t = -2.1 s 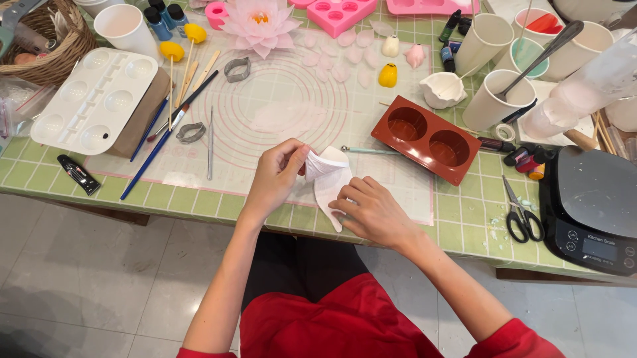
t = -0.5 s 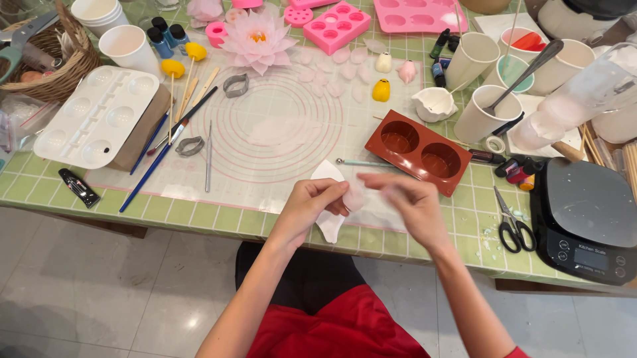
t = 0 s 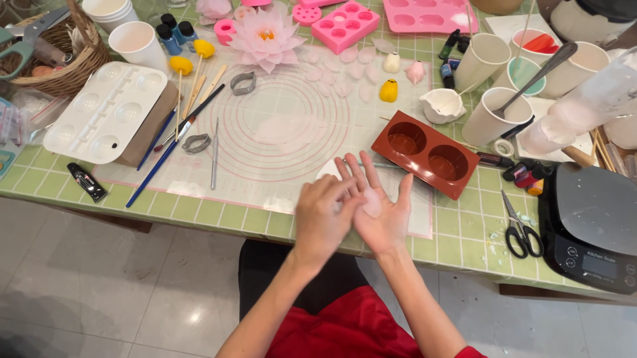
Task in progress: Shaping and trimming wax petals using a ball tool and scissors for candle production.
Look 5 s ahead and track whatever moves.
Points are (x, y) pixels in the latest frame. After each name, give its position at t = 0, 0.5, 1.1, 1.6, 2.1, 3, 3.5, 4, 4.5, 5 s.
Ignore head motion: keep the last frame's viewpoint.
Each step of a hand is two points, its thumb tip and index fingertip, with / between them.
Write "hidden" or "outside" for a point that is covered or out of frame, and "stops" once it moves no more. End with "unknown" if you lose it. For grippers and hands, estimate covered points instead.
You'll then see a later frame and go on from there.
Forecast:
pale pink wax petal: (370, 203) (380, 207) (384, 213) (382, 213) stops
teal-handled metal ball tool: (379, 165) (379, 165) (391, 163) (340, 169) (333, 190) (358, 207) (360, 211) (362, 211) (361, 206) (356, 209)
left hand: (361, 201)/(356, 189) (218, 162)/(210, 157) (370, 166)/(372, 160) (317, 170)/(318, 182) (326, 196)/(316, 203) (347, 215)/(346, 211) (352, 219)/(347, 214) (356, 218)/(352, 216) (354, 214)/(349, 214) (346, 217)/(342, 217)
right hand: (416, 172)/(360, 151) (423, 179)/(373, 160) (426, 183)/(374, 168) (421, 182)/(371, 173) (417, 180)/(374, 169) (421, 180)/(367, 165) (419, 181)/(368, 169) (421, 181)/(366, 164) (426, 183)/(373, 160) (425, 184)/(372, 163)

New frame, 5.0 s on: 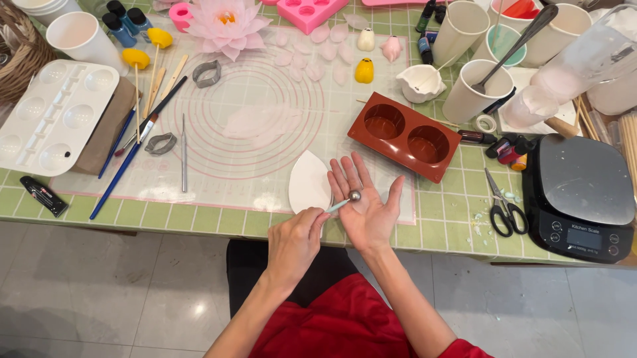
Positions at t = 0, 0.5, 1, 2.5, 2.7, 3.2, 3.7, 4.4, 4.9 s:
pale pink wax petal: (360, 204) (361, 205) (361, 203) (366, 204) (366, 204) (363, 197) (359, 191) (353, 190) (351, 192)
teal-handled metal ball tool: (330, 209) (330, 210) (330, 208) (346, 214) (348, 217) (342, 208) (333, 207) (323, 205) (251, 185)
left hand: (325, 215)/(321, 214) (323, 216)/(320, 215) (324, 211)/(316, 216) (343, 216)/(334, 219) (342, 221)/(335, 223) (339, 210)/(326, 217) (330, 207)/(321, 206) (319, 203)/(318, 205) (249, 189)/(245, 190)
right hand: (406, 175)/(351, 154) (407, 173)/(352, 155) (402, 171)/(349, 158) (408, 171)/(350, 156) (408, 171)/(348, 156) (408, 172)/(345, 159) (395, 169)/(343, 158) (353, 191)/(344, 160) (353, 186)/(341, 163)

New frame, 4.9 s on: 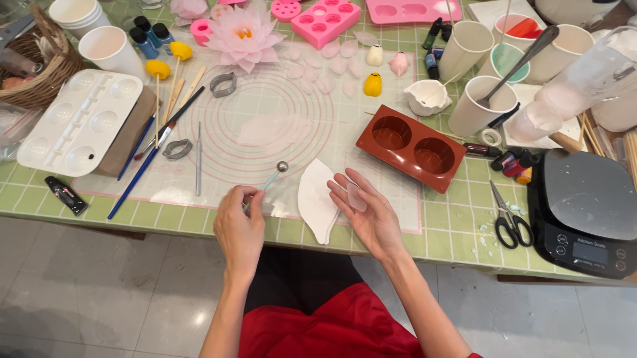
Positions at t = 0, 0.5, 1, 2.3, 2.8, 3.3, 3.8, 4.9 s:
pale pink wax petal: (356, 198) (338, 202) (331, 199) (327, 210) (328, 208) (327, 207) (329, 207) (339, 196)
teal-handled metal ball tool: (265, 186) (256, 205) stops
left hand: (259, 193)/(255, 194) (325, 206)/(320, 204) (330, 200)/(325, 204) (318, 204)/(322, 197) (314, 200)/(315, 196) (315, 201)/(318, 192) (327, 202)/(325, 197) (322, 187)/(327, 178)
right hand: (359, 193)/(347, 171) (341, 195)/(333, 172) (337, 201)/(333, 195) (332, 207)/(321, 207) (351, 195)/(323, 200) (336, 206)/(324, 202) (336, 208)/(330, 198) (352, 195)/(334, 193)

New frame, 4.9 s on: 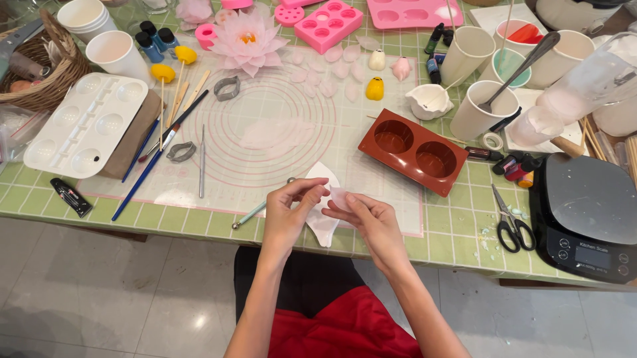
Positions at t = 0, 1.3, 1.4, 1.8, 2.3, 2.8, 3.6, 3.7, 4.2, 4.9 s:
pale pink wax petal: (339, 199) (405, 211) (408, 212) (509, 227) (492, 215) (474, 216) (464, 208) stops
black-handled scissors: (509, 221) (527, 217) (542, 220) (538, 212) (553, 216) (503, 254) (491, 246) stops
left hand: (323, 190)/(327, 181) (390, 196)/(399, 195) (394, 196)/(404, 196) (504, 207)/(512, 207) (487, 196)/(495, 201) (458, 194)/(470, 195) (450, 188)/(460, 188) stops
right hand: (352, 197)/(334, 196) (522, 234)/(534, 231) (538, 234)/(530, 233) (521, 232)/(550, 214) (532, 231)/(550, 220) (469, 274)/(496, 268) (460, 261)/(486, 271) (460, 261)/(487, 271) (461, 264)/(489, 277) (457, 259)/(486, 272)

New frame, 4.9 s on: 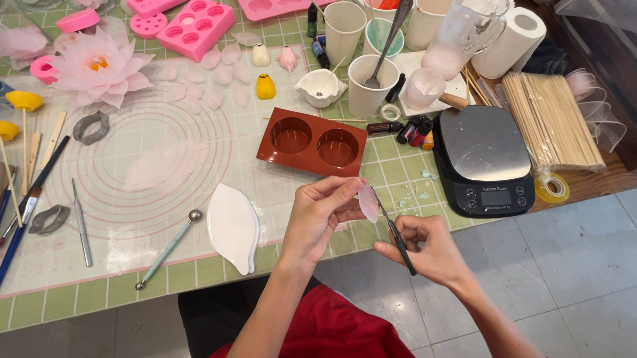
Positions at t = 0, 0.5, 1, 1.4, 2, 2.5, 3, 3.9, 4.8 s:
pale pink wax petal: (368, 202) (366, 199) (362, 199) (361, 198) (361, 199) (358, 200) (315, 203) (315, 217) (288, 212)
black-handled scissors: (395, 234) (392, 232) (387, 230) (387, 228) (389, 228) (397, 215) (422, 176) (489, 175) (489, 175)
left hand: (351, 184)/(363, 183) (351, 182)/(360, 180) (348, 182)/(357, 178) (347, 181)/(357, 179) (349, 180)/(359, 181) (345, 180)/(355, 180) (304, 191)/(309, 182) (300, 202)/(306, 196) (270, 201)/(279, 194)
right hand: (379, 248)/(407, 252) (377, 247)/(401, 251) (372, 242)/(400, 250) (373, 241)/(403, 249) (375, 241)/(403, 249) (382, 231)/(404, 241) (416, 187)/(436, 189) (321, 211)/(315, 195) (291, 205)/(285, 192)

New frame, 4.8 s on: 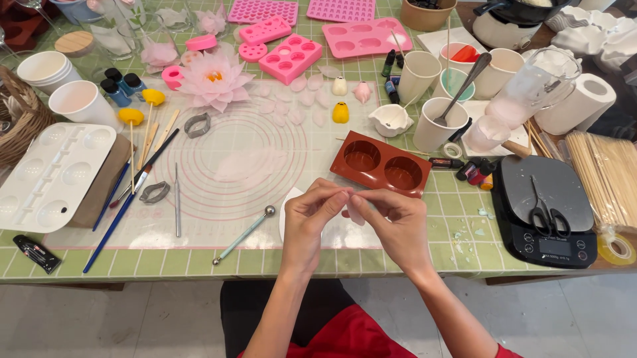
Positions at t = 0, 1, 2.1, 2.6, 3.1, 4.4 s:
pale pink wax petal: (355, 209) (348, 201) (342, 206) (337, 206) (344, 220) (347, 219)
teal-handled metal ball tool: (244, 236) (244, 236) (244, 236) (244, 236) (243, 228) (323, 229)
left hand: (344, 196)/(351, 193) (342, 203)/(342, 197) (336, 200)/(332, 200) (331, 199)/(326, 201) (250, 230)/(242, 219) (320, 233)/(316, 234)
right hand: (357, 204)/(353, 194) (355, 207)/(346, 195) (355, 199)/(344, 189) (373, 188)/(347, 180) (378, 186)/(332, 177) (373, 185)/(328, 183)

